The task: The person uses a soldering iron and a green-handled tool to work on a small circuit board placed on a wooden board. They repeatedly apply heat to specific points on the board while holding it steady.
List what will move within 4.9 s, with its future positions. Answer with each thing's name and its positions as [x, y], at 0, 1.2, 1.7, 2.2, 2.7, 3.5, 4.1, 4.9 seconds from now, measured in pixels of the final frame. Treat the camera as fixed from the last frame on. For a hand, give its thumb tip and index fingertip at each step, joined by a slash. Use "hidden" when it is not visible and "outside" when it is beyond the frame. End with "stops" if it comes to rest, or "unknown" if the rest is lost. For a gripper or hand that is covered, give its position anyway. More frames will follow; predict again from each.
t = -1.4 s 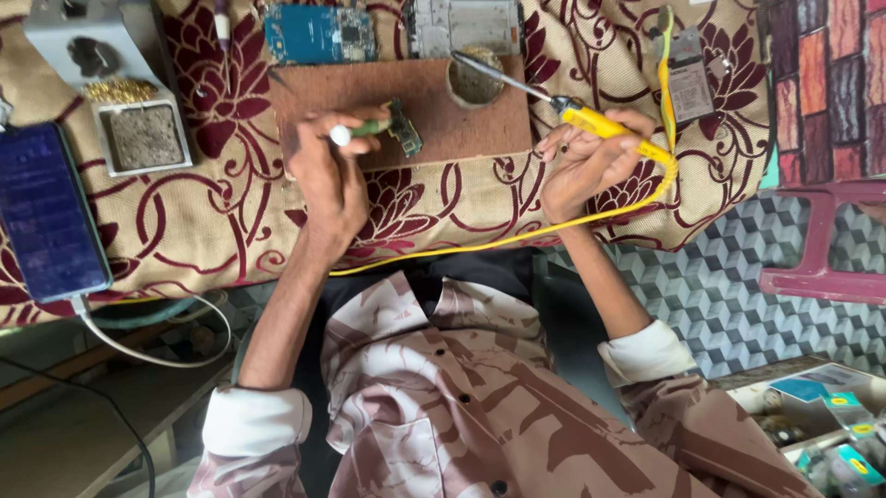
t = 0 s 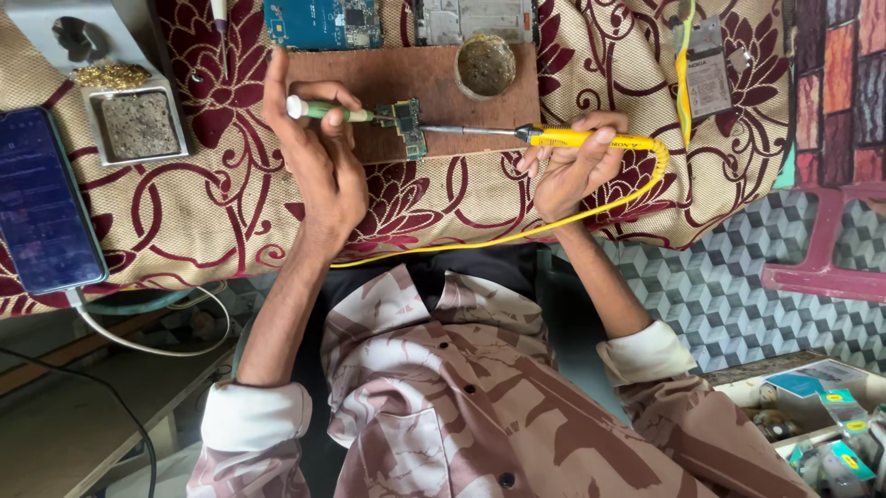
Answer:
left hand: [325, 107]/[276, 65] [325, 117]/[268, 54] [333, 116]/[276, 60] [334, 125]/[277, 66] [337, 120]/[279, 57] [336, 121]/[277, 52] [340, 110]/[307, 65] [325, 128]/[284, 60]

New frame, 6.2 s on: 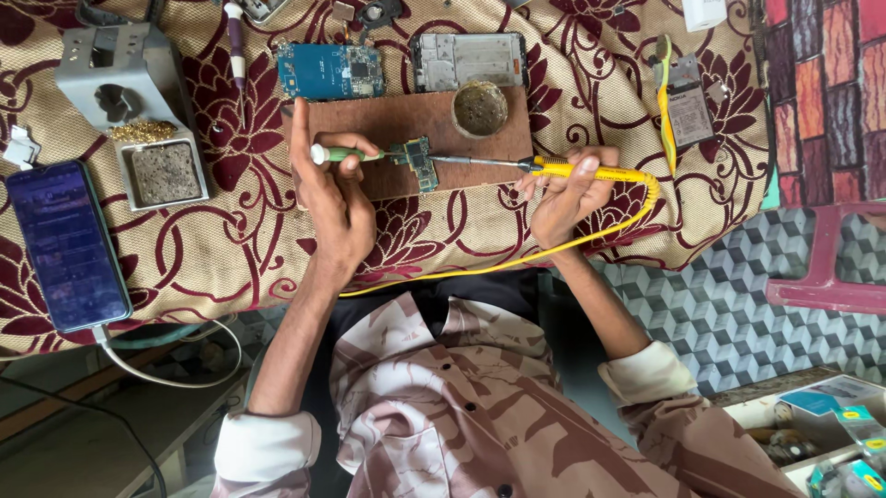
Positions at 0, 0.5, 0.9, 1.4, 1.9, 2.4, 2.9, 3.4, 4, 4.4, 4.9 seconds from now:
left hand: [338, 160]/[296, 106] [338, 156]/[296, 104] [341, 155]/[297, 105] [341, 152]/[298, 101] [344, 150]/[300, 100] [343, 152]/[301, 102] [344, 151]/[299, 97] [345, 148]/[303, 104] stops

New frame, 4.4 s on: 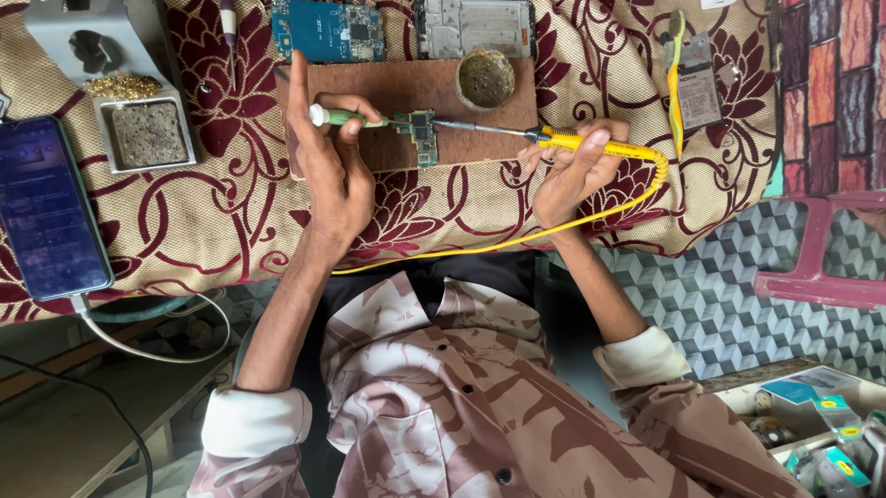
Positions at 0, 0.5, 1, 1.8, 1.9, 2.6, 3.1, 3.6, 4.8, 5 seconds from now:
yellow soldering iron: [554, 138] [553, 137] [544, 138] [548, 136] [554, 136] [545, 142] [580, 120] [563, 118] [549, 140] [547, 141]
right hand: [605, 136]/[587, 131] [605, 133]/[587, 132] [590, 132]/[571, 135] [599, 130]/[578, 133] [606, 133]/[583, 134] [593, 135]/[573, 136] [613, 127]/[613, 122] [594, 121]/[590, 124] [593, 140]/[583, 135] [593, 141]/[580, 136]

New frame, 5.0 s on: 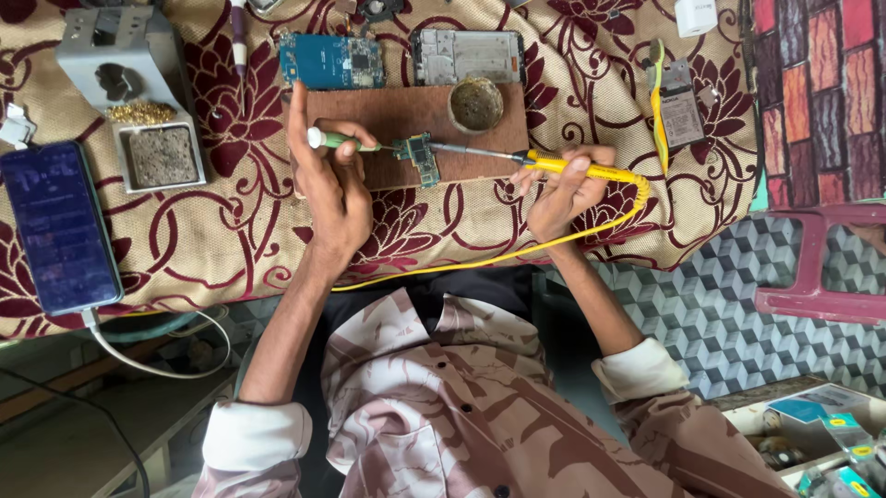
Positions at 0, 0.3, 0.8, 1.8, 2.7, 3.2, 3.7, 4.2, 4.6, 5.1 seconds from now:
yellow soldering iron: [541, 160] [545, 161] [546, 163] [552, 161] [553, 162] stops
right hand: [584, 160]/[573, 156] [590, 159]/[579, 159] [598, 160]/[581, 160] [600, 159]/[587, 158] [603, 161]/[587, 160] [607, 163]/[587, 162] [604, 161]/[589, 161] [609, 162]/[588, 159] stops

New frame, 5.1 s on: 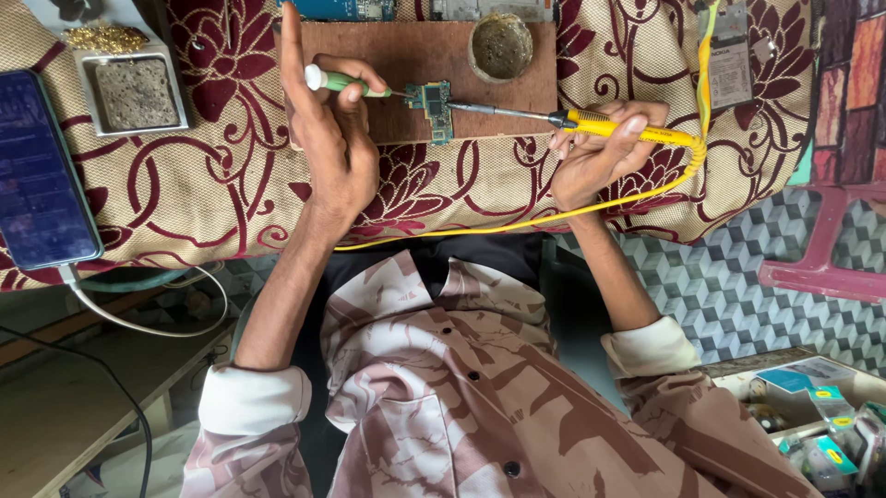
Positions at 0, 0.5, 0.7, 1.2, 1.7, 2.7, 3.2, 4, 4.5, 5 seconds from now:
yellow soldering iron: [581, 123] [585, 120] [583, 120] [582, 117] [580, 118] [578, 120] [582, 122] [628, 125] [600, 89] [618, 75]
left hand: [347, 73]/[284, 20] [350, 77]/[285, 23] [348, 76]/[285, 20] [349, 73]/[289, 21] [349, 73]/[286, 15] [348, 78]/[292, 17] [350, 90]/[280, 27] [353, 99]/[288, 38] [353, 87]/[297, 22] [350, 81]/[298, 8]
right hand: [644, 124]/[619, 115] [651, 121]/[623, 115] [647, 124]/[621, 115] [644, 119]/[618, 111] [643, 121]/[617, 113] [639, 119]/[616, 115] [628, 146]/[618, 117] [685, 140]/[662, 133] [645, 94]/[632, 93] [652, 101]/[652, 78]

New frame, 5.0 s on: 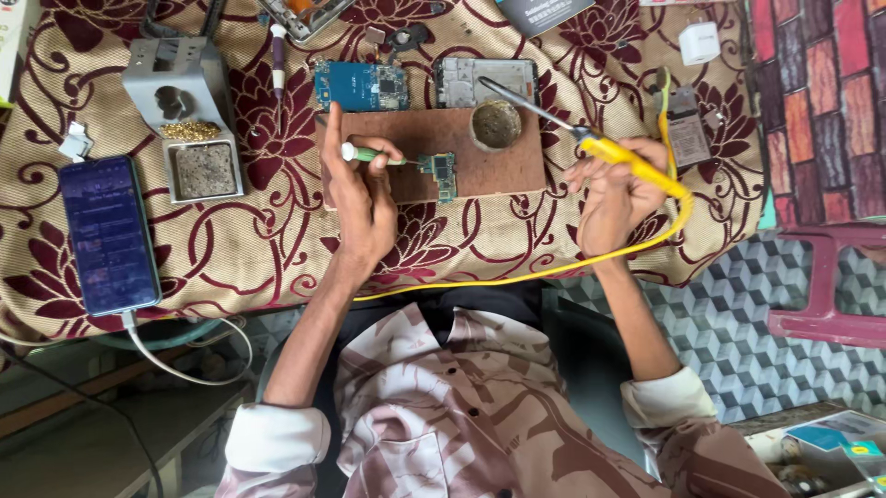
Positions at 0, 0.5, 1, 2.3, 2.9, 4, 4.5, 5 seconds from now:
yellow soldering iron: [595, 144] [568, 172] [564, 183] [568, 175] [561, 179] stops
green-handled screwdriver: [375, 156] [372, 145] [380, 144] [379, 150] [359, 147] [359, 163] [371, 169] [374, 172]
small green circuit board: [442, 173] [436, 166] [432, 161] [439, 163] [429, 159] [429, 170] stops
left hand: [370, 157]/[331, 104] [371, 139]/[333, 97] [381, 142]/[370, 124] [377, 147]/[363, 127] [350, 144]/[337, 119] [352, 162]/[342, 131] [366, 167]/[356, 140] [371, 171]/[361, 145]
right hand: [625, 163]/[625, 145] [578, 195]/[588, 172] [603, 178]/[574, 178] [609, 174]/[580, 171] [600, 177]/[570, 173] [590, 176]/[563, 173] stops

